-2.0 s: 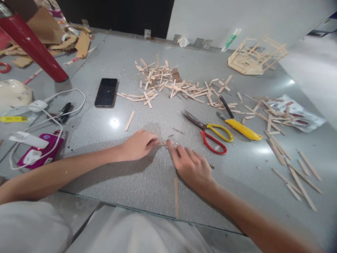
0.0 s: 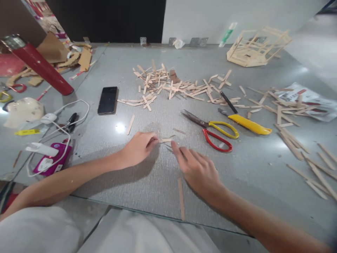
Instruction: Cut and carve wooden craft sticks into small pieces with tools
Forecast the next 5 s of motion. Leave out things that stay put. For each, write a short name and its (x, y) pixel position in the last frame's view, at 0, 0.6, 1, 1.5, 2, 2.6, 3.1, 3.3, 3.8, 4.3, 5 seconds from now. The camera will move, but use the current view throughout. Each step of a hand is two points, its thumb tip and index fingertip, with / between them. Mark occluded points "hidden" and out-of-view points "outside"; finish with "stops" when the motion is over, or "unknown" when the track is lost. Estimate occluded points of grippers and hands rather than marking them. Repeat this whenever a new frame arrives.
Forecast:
notched wooden craft stick: (165, 141) (165, 142) (170, 146) (174, 150) (174, 150) (166, 143) stops
slim metal craft knife: (190, 155) (187, 155) (192, 145) (195, 149) (197, 150) (186, 151) (187, 155) stops
left hand: (158, 140)/(156, 147) (159, 142)/(157, 149) (162, 145)/(169, 147) (169, 151)/(169, 158) (169, 147)/(169, 153) (158, 141)/(155, 151) (158, 141)/(153, 152) stops
right hand: (187, 154)/(174, 143) (183, 152)/(172, 142) (178, 143)/(178, 139) (180, 147)/(183, 153) (181, 147)/(183, 153) (184, 153)/(171, 143) (181, 153)/(170, 144) (179, 154)/(171, 143) stops

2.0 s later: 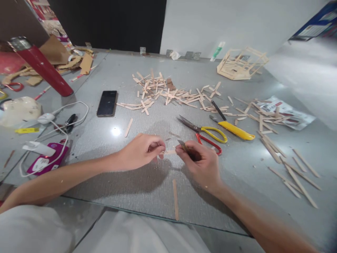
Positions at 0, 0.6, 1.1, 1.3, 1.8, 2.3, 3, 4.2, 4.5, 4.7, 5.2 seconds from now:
notched wooden craft stick: (170, 152) (162, 146) (161, 146) (161, 145) (162, 145) (162, 145) (162, 145) (167, 137) (165, 139) stops
slim metal craft knife: (191, 152) (180, 153) (180, 157) (179, 157) (180, 159) (180, 158) (180, 158) (177, 160) stops
left hand: (165, 149)/(165, 155) (155, 143)/(151, 153) (155, 144)/(150, 154) (155, 145)/(150, 153) (156, 145)/(150, 153) (157, 145)/(149, 153) (156, 145)/(148, 153) (159, 139)/(154, 150) stops
right hand: (177, 149)/(178, 155) (179, 155)/(167, 146) (176, 156)/(166, 147) (174, 156)/(166, 146) (174, 155)/(168, 146) (173, 154)/(168, 145) (174, 155)/(169, 147) (167, 147)/(167, 145) (167, 146)/(166, 147) (167, 146)/(164, 147) (164, 145)/(161, 146)

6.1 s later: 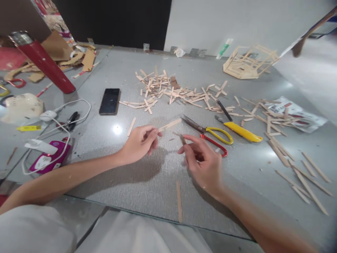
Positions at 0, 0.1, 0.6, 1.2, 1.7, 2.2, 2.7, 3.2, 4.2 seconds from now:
notched wooden craft stick: (168, 126) (172, 127) (177, 131) (178, 137) (195, 106) (224, 119) (225, 151) (214, 144) (215, 157)
slim metal craft knife: (189, 149) (188, 149) (187, 153) (170, 160) (170, 160) (170, 160) hidden hidden hidden
scissors with red and yellow handles: (205, 131) (205, 131) (205, 131) (203, 132) (220, 122) (210, 173) (215, 171) (212, 169) (212, 177)
left hand: (160, 130)/(161, 141) (161, 131)/(163, 142) (162, 139)/(164, 152) (163, 141)/(163, 147) (172, 98)/(169, 105) (206, 108)/(200, 117) (212, 137)/(208, 150) (208, 131)/(206, 142) (211, 147)/(207, 160)
right hand: (184, 147)/(181, 139) (187, 150)/(184, 140) (186, 153)/(183, 145) (214, 141)/(214, 145) (209, 127)/(208, 136) (220, 193)/(178, 176) (218, 185)/(181, 179) (219, 184)/(173, 177) (213, 196)/(172, 182)

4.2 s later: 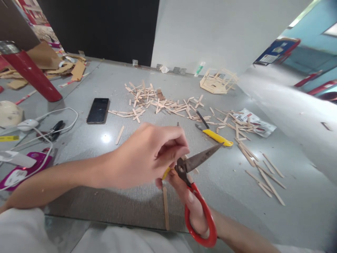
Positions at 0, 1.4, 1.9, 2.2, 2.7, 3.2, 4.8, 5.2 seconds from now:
notched wooden craft stick: (187, 159) (184, 158) (185, 158) (186, 159) (184, 159) (182, 156) (195, 163) (193, 162)
left hand: (185, 151)/(182, 162) (182, 147)/(177, 157) (183, 147)/(178, 156) (183, 148)/(179, 156) (182, 149)/(176, 156) (186, 144)/(180, 155) (196, 152)/(182, 154) (196, 153)/(183, 155)

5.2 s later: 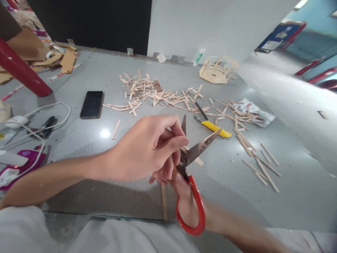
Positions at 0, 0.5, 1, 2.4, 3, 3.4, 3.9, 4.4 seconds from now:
notched wooden craft stick: (191, 155) (197, 152) (200, 154) (188, 157) (186, 155) (181, 105) (196, 113) (222, 116)
scissors with red and yellow handles: (183, 169) (186, 165) (187, 168) (182, 171) (182, 169) (171, 165) (159, 153) (152, 171)
left hand: (194, 146)/(179, 148) (196, 148)/(183, 149) (193, 146)/(183, 151) (189, 143)/(183, 156) (190, 139)/(182, 154) (171, 72)/(163, 100) (175, 84)/(169, 104) (187, 119)/(188, 117)
right hand: (172, 169)/(164, 181) (179, 174)/(166, 178) (179, 182)/(164, 169) (172, 176)/(165, 184) (174, 175)/(164, 183) (160, 169)/(156, 167) (164, 156)/(161, 147) (249, 109)/(233, 102)

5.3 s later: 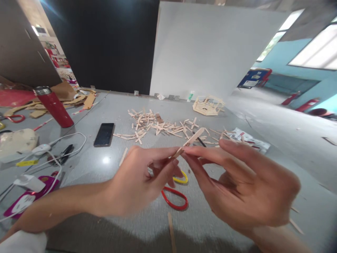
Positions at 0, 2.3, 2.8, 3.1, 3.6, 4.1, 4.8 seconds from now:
notched wooden craft stick: (186, 144) (188, 145) (204, 149) (198, 151) (197, 148) (198, 156) (197, 164)
left hand: (182, 163)/(194, 162) (177, 167)/(186, 172) (167, 156)/(188, 145) (179, 154)/(187, 152) (179, 148)/(179, 155) (182, 153)/(178, 160) (185, 165)/(172, 168)
right hand: (191, 161)/(191, 146) (183, 166)/(171, 168) (192, 148)/(195, 132) (190, 150)/(189, 149) (190, 155)/(182, 153) (185, 156)/(181, 157) (181, 162)/(180, 165)

